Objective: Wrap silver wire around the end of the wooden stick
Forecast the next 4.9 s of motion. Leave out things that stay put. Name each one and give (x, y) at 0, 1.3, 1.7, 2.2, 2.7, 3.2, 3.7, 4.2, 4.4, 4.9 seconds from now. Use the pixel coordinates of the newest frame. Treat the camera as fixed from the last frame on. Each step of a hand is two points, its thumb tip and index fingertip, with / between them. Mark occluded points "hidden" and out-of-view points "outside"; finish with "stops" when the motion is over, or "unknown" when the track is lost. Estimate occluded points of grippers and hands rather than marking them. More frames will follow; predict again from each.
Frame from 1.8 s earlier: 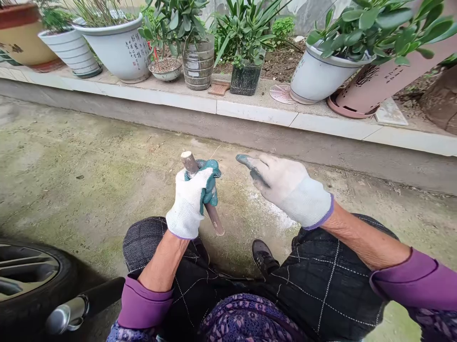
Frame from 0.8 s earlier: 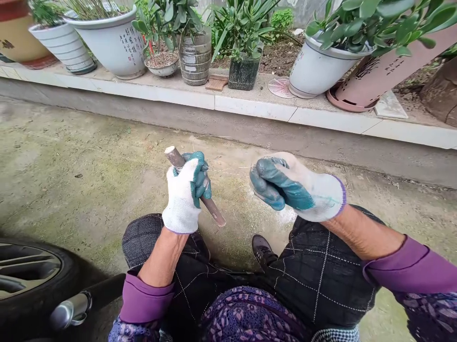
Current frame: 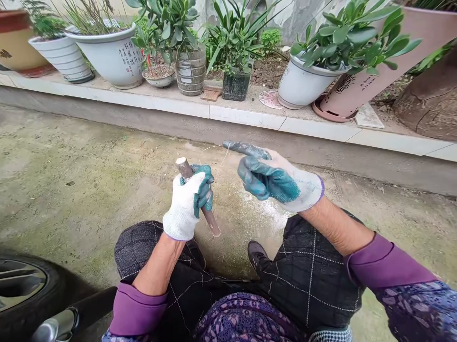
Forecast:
wooden stick: (199, 198) (192, 190) (186, 186) (201, 191) (194, 189) (187, 187) (188, 192) (171, 218) (179, 244) (175, 208)
thin silver wire: (224, 158) (213, 178) (212, 177) (217, 163) (222, 186) (217, 184) (216, 184) (208, 199) (216, 225) (227, 172)
left hand: (209, 173)/(202, 179) (181, 151)/(181, 161) (189, 156)/(186, 161) (201, 158)/(200, 162) (193, 156)/(193, 162) (176, 148)/(178, 157) (184, 155)/(184, 162) (171, 173)/(172, 180) (184, 195)/(186, 201) (179, 164)/(181, 169)
right hand: (242, 166)/(224, 152) (241, 179)/(245, 186) (244, 168)/(245, 175) (235, 163)/(229, 148) (253, 180)/(257, 194) (241, 191)/(248, 201) (246, 175)/(255, 192) (252, 167)/(250, 170) (234, 175)/(222, 156) (262, 146)/(260, 146)

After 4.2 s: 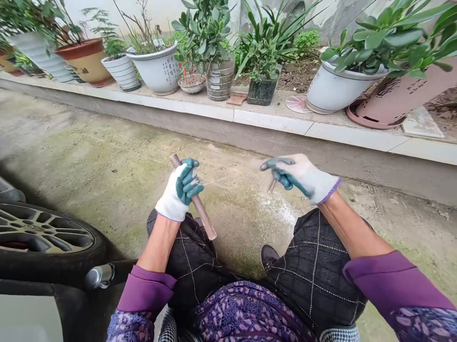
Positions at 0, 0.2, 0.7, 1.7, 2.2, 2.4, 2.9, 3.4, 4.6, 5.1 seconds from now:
wooden stick: (193, 197) (198, 216) (197, 190) (228, 169) (245, 179) (249, 179) (245, 166) (251, 171) (247, 180) (250, 181)
thin silver wire: (225, 186) (229, 207) (244, 165) (262, 154) (271, 161) (272, 151) (273, 141) (279, 146) (270, 178) (271, 179)
left hand: (197, 161)/(197, 166) (206, 178)/(206, 184) (204, 155)/(205, 159) (252, 160)/(250, 162) (271, 165)/(265, 170) (277, 167)/(269, 170) (267, 159)/(267, 154) (272, 161)/(271, 162) (269, 171)/(266, 173) (275, 176)/(276, 176)
right hand: (268, 163)/(266, 167) (250, 168)/(241, 151) (278, 144)/(277, 144) unknown

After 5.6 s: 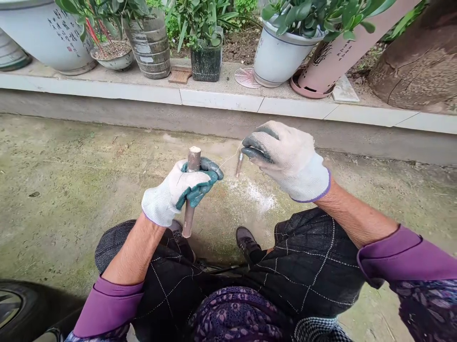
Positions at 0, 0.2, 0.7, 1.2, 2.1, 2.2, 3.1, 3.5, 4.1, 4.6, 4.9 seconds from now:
wooden stick: (191, 192) (186, 188) (205, 180) (198, 175) (201, 197) (205, 201) (196, 190) (188, 178) (183, 175) (185, 180) (179, 177)
thin silver wire: (231, 161) (227, 158) (226, 179) (238, 172) (242, 188) (244, 186) (236, 171) (223, 153) (212, 153) (216, 145) (216, 144)
left hand: (213, 179)/(217, 175) (208, 176)/(211, 172) (223, 182)/(223, 176) (224, 178)/(227, 174) (230, 185)/(236, 180) (235, 191)/(241, 190) (215, 191)/(228, 179) (211, 166)/(212, 160) (204, 164)/(202, 159) (210, 164)/(209, 159) (203, 160)/(203, 157)
right hand: (249, 147)/(246, 148) (248, 154)/(246, 157) (249, 151)/(241, 156) (250, 156)/(262, 175) (252, 177)/(273, 188) (251, 180)/(269, 190) (234, 162)/(255, 171) (239, 149)/(233, 145) (221, 172)/(219, 177) (235, 168)/(224, 165) (231, 172)/(220, 171)

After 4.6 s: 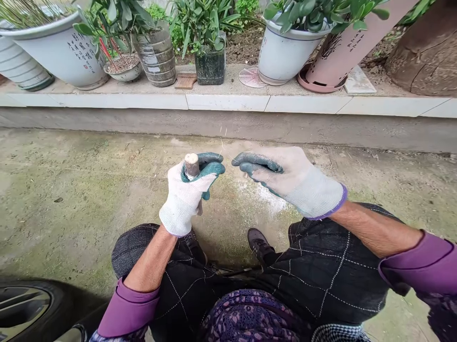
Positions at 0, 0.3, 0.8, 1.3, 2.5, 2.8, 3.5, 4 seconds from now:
wooden stick: (195, 182) (189, 180) (189, 184) (193, 194) (196, 197) (192, 201) (194, 205) (186, 195)
thin silver wire: (224, 147) (223, 146) (220, 147) (218, 151) (206, 169) (203, 166) (221, 160) (216, 160)
left hand: (219, 166)/(218, 162) (211, 163)/(212, 159) (210, 165)/(209, 160) (206, 165)/(208, 165) (195, 152)/(197, 159) (194, 155)/(193, 168) (207, 170)/(208, 167) (206, 172)/(209, 167)
right hand: (244, 169)/(233, 166) (240, 173)/(229, 172) (234, 176)/(225, 177) (230, 170)/(220, 170) (220, 179)/(212, 181) (213, 169)/(202, 159) (230, 162)/(233, 159) (226, 166)/(226, 164)

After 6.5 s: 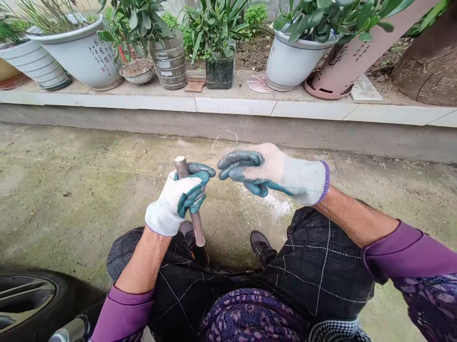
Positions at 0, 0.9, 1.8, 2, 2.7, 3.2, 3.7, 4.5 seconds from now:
wooden stick: (191, 201) (191, 210) (188, 186) (201, 189) (148, 184) (150, 193) (206, 180) (211, 165)
thin silver wire: (221, 136) (248, 163) (233, 166) (220, 172) (219, 163) hidden hidden (204, 140)
left hand: (208, 178)/(209, 175) (216, 209)/(219, 205) (210, 181)/(207, 184) (225, 177)/(221, 178) (130, 142)/(135, 155) (152, 157)/(152, 161) (225, 149)/(222, 154) (217, 150)/(217, 138)
right hand: (228, 174)/(223, 171) (254, 126)/(250, 129) (273, 139)/(264, 132) (228, 177)/(219, 171) (289, 159)/(288, 160) (322, 172)/(326, 170) (211, 181)/(211, 176) (212, 183)/(218, 181)

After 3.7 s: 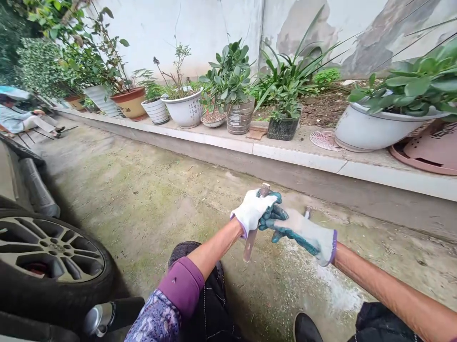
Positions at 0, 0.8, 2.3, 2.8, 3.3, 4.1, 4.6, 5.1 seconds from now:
wooden stick: (256, 221) (266, 210) (264, 233) (251, 218) (251, 213) (258, 210) (251, 208) (265, 216)
thin silver wire: hidden (265, 186) (290, 237) (275, 225) (275, 211) (275, 204) (262, 186) (278, 197)
left hand: (282, 198)/(277, 201) (277, 200)/(276, 186) (272, 237)/(271, 236) (261, 225)/(262, 225) (266, 216)/(265, 218) (275, 218)/(279, 212) (274, 206)/(273, 206) (290, 220)/(281, 220)
right hand: (263, 225)/(262, 219) (264, 228)/(269, 227) (299, 221)/(293, 223) (289, 230)/(286, 232) (278, 231)/(274, 233) (279, 221)/(276, 222) (290, 213)/(282, 202) (282, 206)/(282, 209)

